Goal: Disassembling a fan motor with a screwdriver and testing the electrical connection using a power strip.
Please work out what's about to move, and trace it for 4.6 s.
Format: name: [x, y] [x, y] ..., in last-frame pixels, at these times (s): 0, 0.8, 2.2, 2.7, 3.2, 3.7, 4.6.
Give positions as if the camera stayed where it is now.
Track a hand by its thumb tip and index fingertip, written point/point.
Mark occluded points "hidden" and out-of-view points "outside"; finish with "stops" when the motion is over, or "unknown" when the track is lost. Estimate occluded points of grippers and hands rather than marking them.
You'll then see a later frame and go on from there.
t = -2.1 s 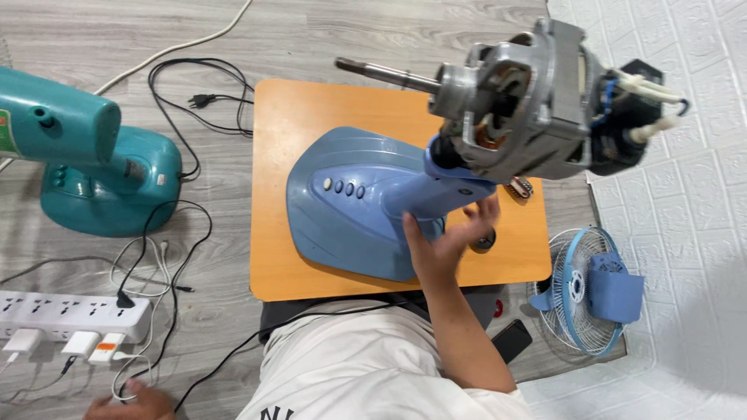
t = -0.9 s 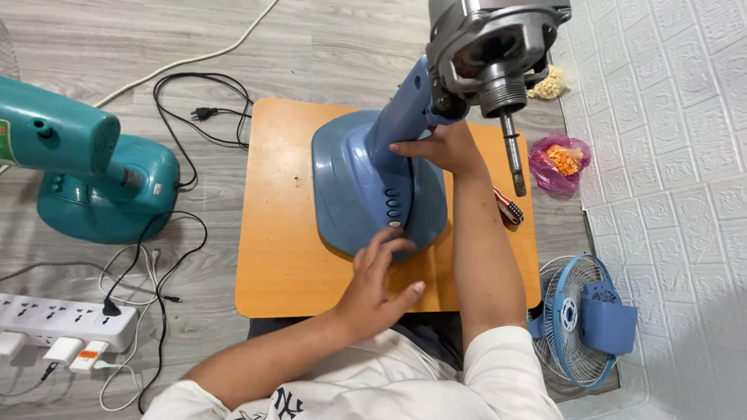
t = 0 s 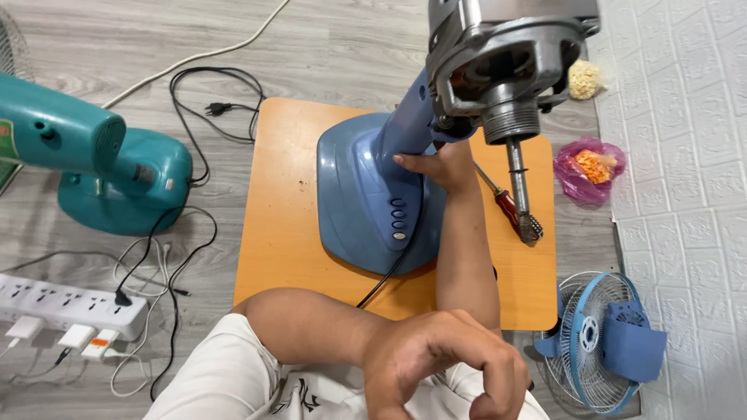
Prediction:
blue table fan with exposed motor: [414, 134] [415, 137] [420, 165] [412, 155] [406, 159] [414, 163] [388, 145]
left hand: outside/[468, 412] outside [478, 130]/[475, 4] [435, 102]/[434, 42] [446, 104]/[435, 34] [444, 167]/outside [422, 206]/[368, 137]
right hand: [395, 162]/[411, 106] [399, 162]/[414, 111] [392, 173]/[411, 130] [390, 172]/[407, 127] [405, 159]/[416, 122] [425, 177]/[429, 149] [405, 187]/[403, 164]

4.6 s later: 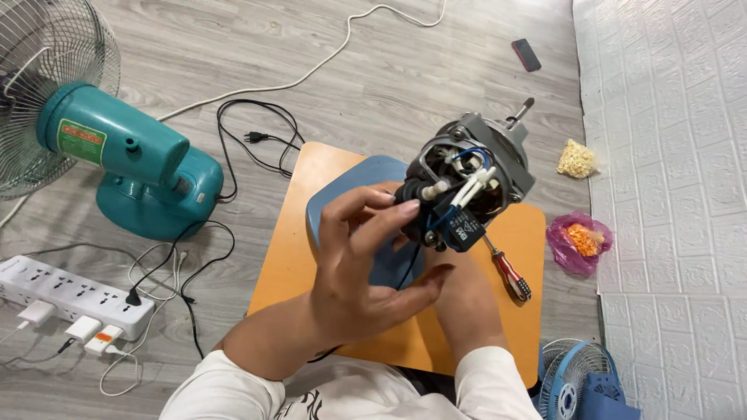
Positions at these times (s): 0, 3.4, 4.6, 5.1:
blue table fan with exposed motor: [409, 201] [444, 254] [438, 262] [402, 240]
left hand: [442, 266]/[411, 207] [466, 287]/[473, 299] [513, 268]/[449, 190] [421, 242]/[415, 212]

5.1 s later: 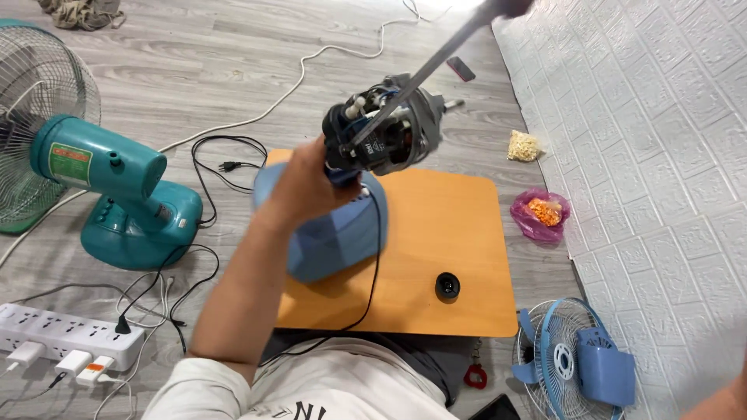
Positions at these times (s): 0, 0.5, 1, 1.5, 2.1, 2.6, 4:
blue table fan with exposed motor: [344, 181] [209, 202] [224, 209] [242, 214] [245, 228] [274, 213] [284, 209]
screwdriver with flag-pattern handle: hidden [600, 306] [534, 304] [512, 300] [501, 252] [465, 227] [462, 238]
left hand: [361, 182]/[348, 155] [316, 231]/[378, 206] [318, 254]/[357, 236] [317, 253]/[355, 242] [327, 257]/[343, 239] [376, 228]/[374, 208] [380, 221]/[378, 217]

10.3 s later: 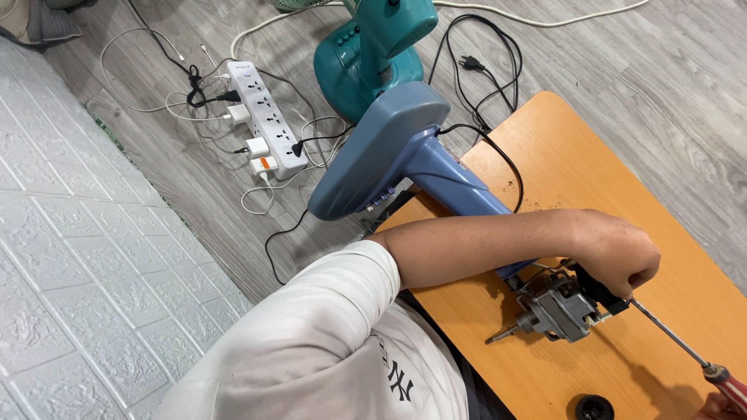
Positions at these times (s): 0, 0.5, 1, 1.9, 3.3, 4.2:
blue table fan with exposed motor: [449, 181] [427, 178] [425, 169] [440, 171] [475, 179] [475, 179]
screwdriver with flag-pattern handle: hidden [692, 346] [648, 345] [650, 356] [623, 347] [594, 329]
left hand: [619, 292]/[620, 289] [600, 282]/[596, 273] [570, 269]/[572, 263] [550, 281]/[571, 265] [574, 290]/[589, 273] [580, 268]/[594, 269]

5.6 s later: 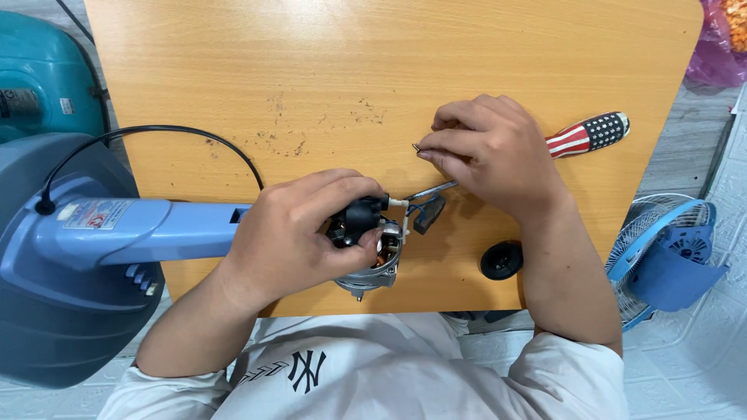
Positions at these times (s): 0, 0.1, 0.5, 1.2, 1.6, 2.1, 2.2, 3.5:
blue table fan with exposed motor: [158, 231] [158, 230] [153, 234] [156, 234] [159, 231] [155, 232] [155, 231] [181, 227]
small metal screw: [417, 147] [414, 147] [409, 163] [398, 195] [391, 214] [384, 208] [385, 209] hidden
left hand: [366, 231]/[376, 192] [366, 232]/[377, 191] [382, 232]/[377, 193] [372, 233]/[377, 194] [380, 235]/[371, 189] [377, 239]/[370, 195] [377, 240]/[374, 193] [385, 239]/[387, 208]
right hand: [425, 149]/[426, 144] [421, 152]/[423, 144] [421, 146]/[423, 141] [410, 226]/[410, 214] [396, 226]/[397, 213] [394, 218]/[391, 209] [393, 217]/[390, 208] [435, 255]/[472, 218]

